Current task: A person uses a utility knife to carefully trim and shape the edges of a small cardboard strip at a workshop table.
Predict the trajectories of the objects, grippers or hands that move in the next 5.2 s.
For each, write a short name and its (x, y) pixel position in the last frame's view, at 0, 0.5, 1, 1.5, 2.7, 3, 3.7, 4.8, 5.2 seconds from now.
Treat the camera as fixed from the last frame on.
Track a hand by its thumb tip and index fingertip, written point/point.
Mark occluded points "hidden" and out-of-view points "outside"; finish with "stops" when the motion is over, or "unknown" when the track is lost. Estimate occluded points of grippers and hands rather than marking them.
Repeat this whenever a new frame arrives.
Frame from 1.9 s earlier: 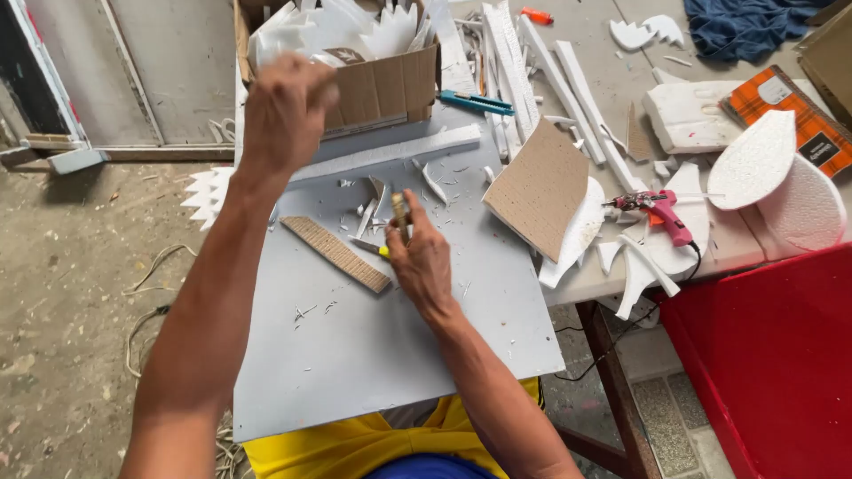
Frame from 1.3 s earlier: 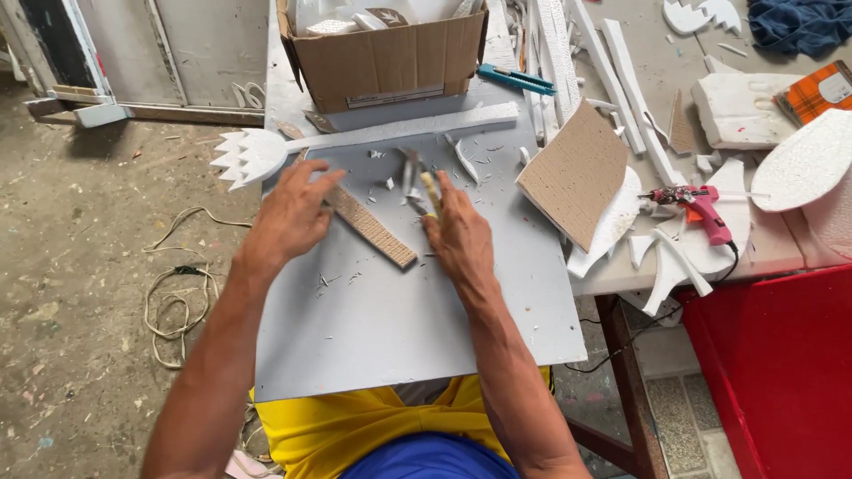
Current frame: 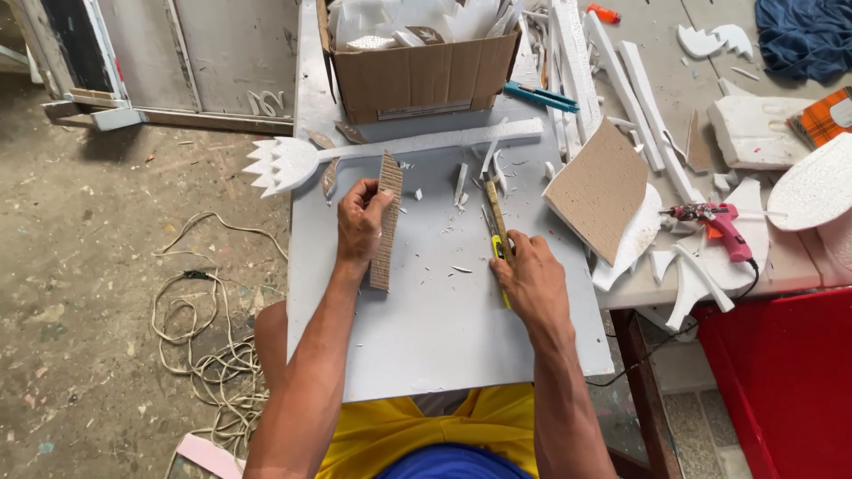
long brown cardboard-faced foam strip: (386, 222) (390, 233) (412, 223) (407, 218) (408, 225) stops
yellow-handled knife: (497, 247) (493, 255) (489, 244) (461, 184) (430, 163) (432, 167) (432, 170) (449, 180) (436, 181)
gold utility knife: (497, 217) (485, 201) stops
left hand: (394, 191)/(397, 187) (399, 200)/(398, 188) (411, 178)/(411, 177) (409, 176)/(413, 173) (414, 174)/(417, 177) stops
right hand: (493, 261)/(509, 235) (492, 270)/(501, 251) (504, 272)/(502, 260) (484, 235)/(477, 226) (453, 190)/(445, 171) (450, 193)/(444, 175) (449, 196)/(444, 182) (461, 198)/(451, 200) (454, 199)/(447, 206)

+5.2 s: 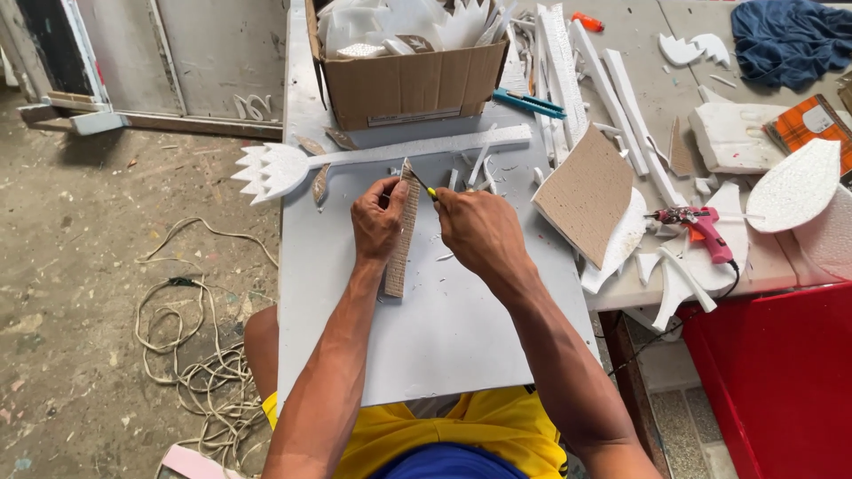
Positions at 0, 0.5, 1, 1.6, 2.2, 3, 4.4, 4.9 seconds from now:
long brown cardboard-faced foam strip: (401, 232) (401, 231) (402, 231) (401, 231) (401, 231) (400, 229) (432, 186) (432, 189)
yellow-handled knife: (431, 192) (432, 193) (430, 198) (425, 210) (422, 213) (419, 220) (434, 204) (431, 209)
left hand: (406, 182)/(408, 184) (407, 182)/(410, 184) (408, 184)/(409, 185) (404, 181)/(405, 181) (401, 180)/(402, 181) (398, 177)/(399, 178) (394, 182)/(384, 172) (400, 185)/(391, 176)
right hand: (445, 205)/(439, 211) (443, 206)/(441, 218) (441, 215)/(439, 224) (431, 224)/(428, 228) (429, 228)/(428, 223) (427, 237)/(426, 227) (437, 222)/(436, 202) (436, 225)/(433, 208)

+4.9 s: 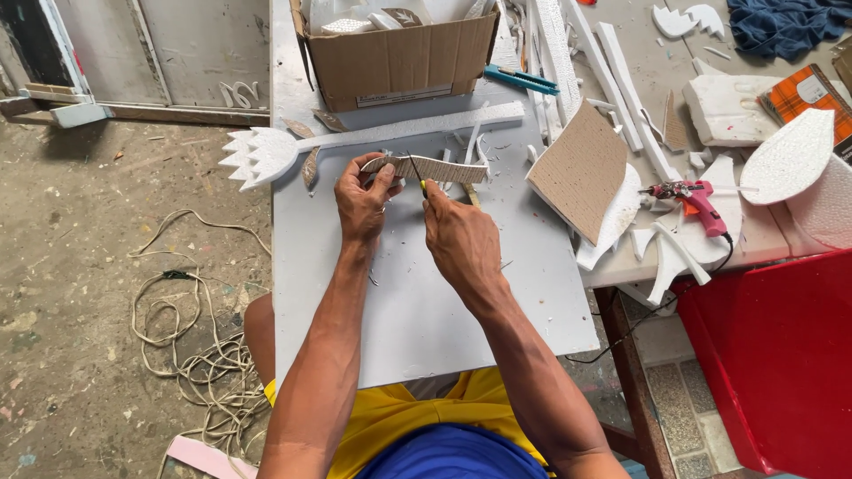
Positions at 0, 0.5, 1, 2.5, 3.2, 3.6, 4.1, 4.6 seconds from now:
long brown cardboard-faced foam strip: (426, 169) (429, 171) (441, 144) (407, 121) (410, 116) (390, 118) (376, 118) (379, 117)
yellow-handled knife: (425, 188) (425, 184) (420, 167) (430, 153) (426, 152) (422, 161) (407, 185) (406, 191)
left hand: (392, 165)/(383, 156) (401, 168)/(389, 161) (409, 174)/(406, 165) (395, 164)/(390, 161) (397, 163)/(392, 160) (388, 167)/(379, 155) stops
right hand: (431, 204)/(427, 187) (433, 199)/(428, 187) (426, 184)/(423, 174) (433, 169)/(422, 173) (428, 167)/(419, 172) (427, 177)/(427, 166) (416, 200)/(411, 184) (411, 204)/(406, 189)

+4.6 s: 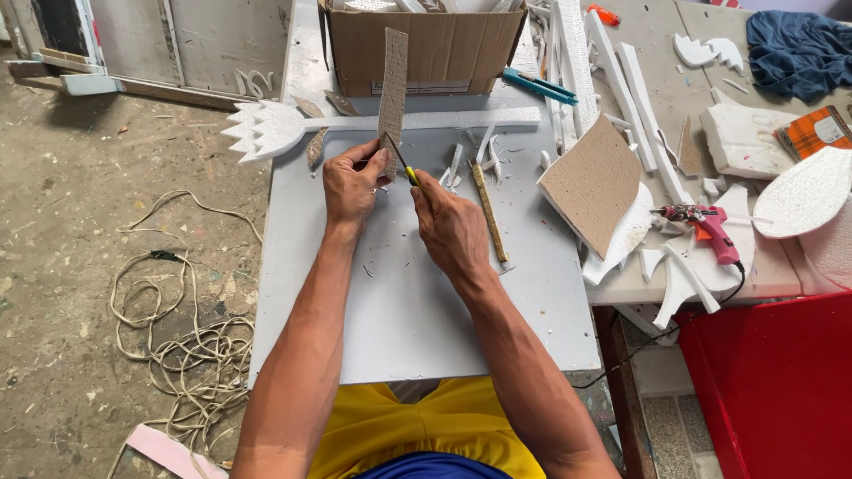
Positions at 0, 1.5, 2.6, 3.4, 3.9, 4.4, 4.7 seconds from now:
long brown cardboard-faced foam strip: (391, 98) (394, 101) (410, 111) (413, 120) (412, 121) (405, 118) (405, 116)
left hand: (392, 149)/(383, 139) (388, 154)/(380, 142) (396, 160)/(394, 146) (395, 160)/(395, 152) (395, 160)/(393, 153) stops
right hand: (416, 189)/(412, 174) (412, 193)/(410, 182) (414, 184)/(409, 179) (416, 187)/(415, 180) (417, 192)/(417, 184) (416, 203)/(414, 196) (414, 204)/(412, 200)

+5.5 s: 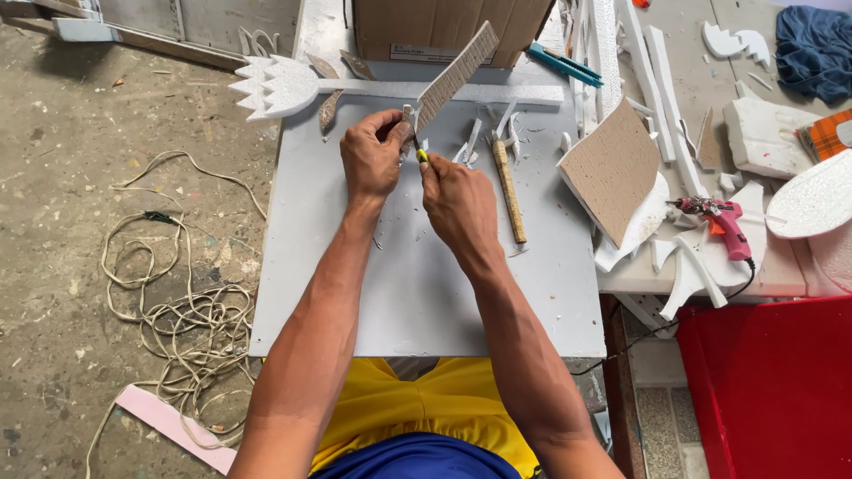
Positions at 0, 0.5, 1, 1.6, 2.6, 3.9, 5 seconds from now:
long brown cardboard-faced foam strip: (453, 77) (454, 67) (442, 60) (428, 98) stops
yellow-handled knife: (422, 154) (418, 159) (414, 159) (466, 141) (455, 193) stops
gold utility knife: (509, 190) (509, 190) (509, 190) (509, 190) (501, 159) (438, 148) (435, 143)
small leaf-shaped cardboard piece: hidden hidden hidden (389, 114) (395, 119) (413, 130) (415, 131)
left hand: (408, 122)/(405, 117) (403, 120)/(399, 114) (402, 114)/(394, 109) (395, 123)/(388, 101) (393, 113)/(397, 117) (404, 120)/(411, 107) (410, 122)/(414, 104)
right hand: (429, 166)/(424, 160) (425, 174)/(421, 169) (420, 176)/(419, 174) (469, 156)/(468, 153) (491, 155)/(503, 147) (439, 163)/(442, 130) (438, 167)/(436, 133)

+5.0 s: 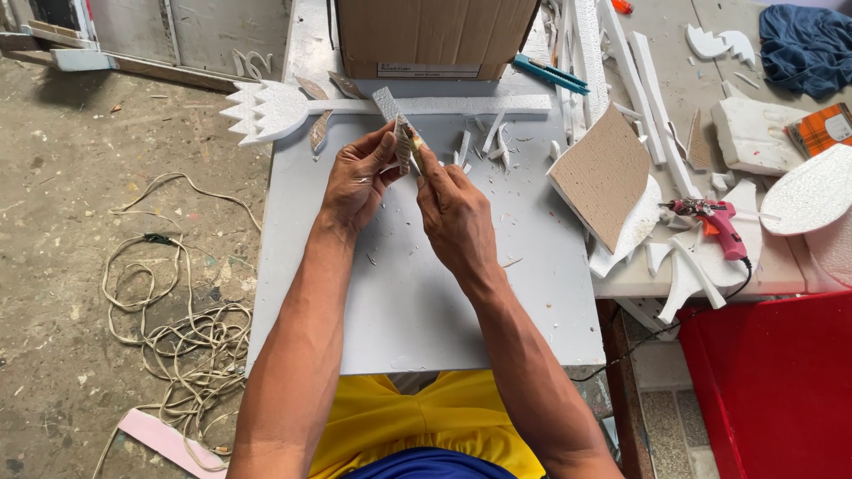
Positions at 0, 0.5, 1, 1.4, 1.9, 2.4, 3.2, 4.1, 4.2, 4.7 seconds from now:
gold utility knife: (421, 158) (410, 164) (410, 167) (410, 182) (414, 171) (403, 151) (404, 159) (415, 171) (416, 173) (439, 189)
right hand: (425, 181)/(421, 148) (423, 183)/(417, 149) (421, 183)/(416, 151) (425, 192)/(420, 159) (432, 200)/(429, 165) (416, 185)/(415, 151) (416, 187)/(407, 153) (421, 203)/(411, 165) (418, 207)/(411, 167) (437, 210)/(441, 171)

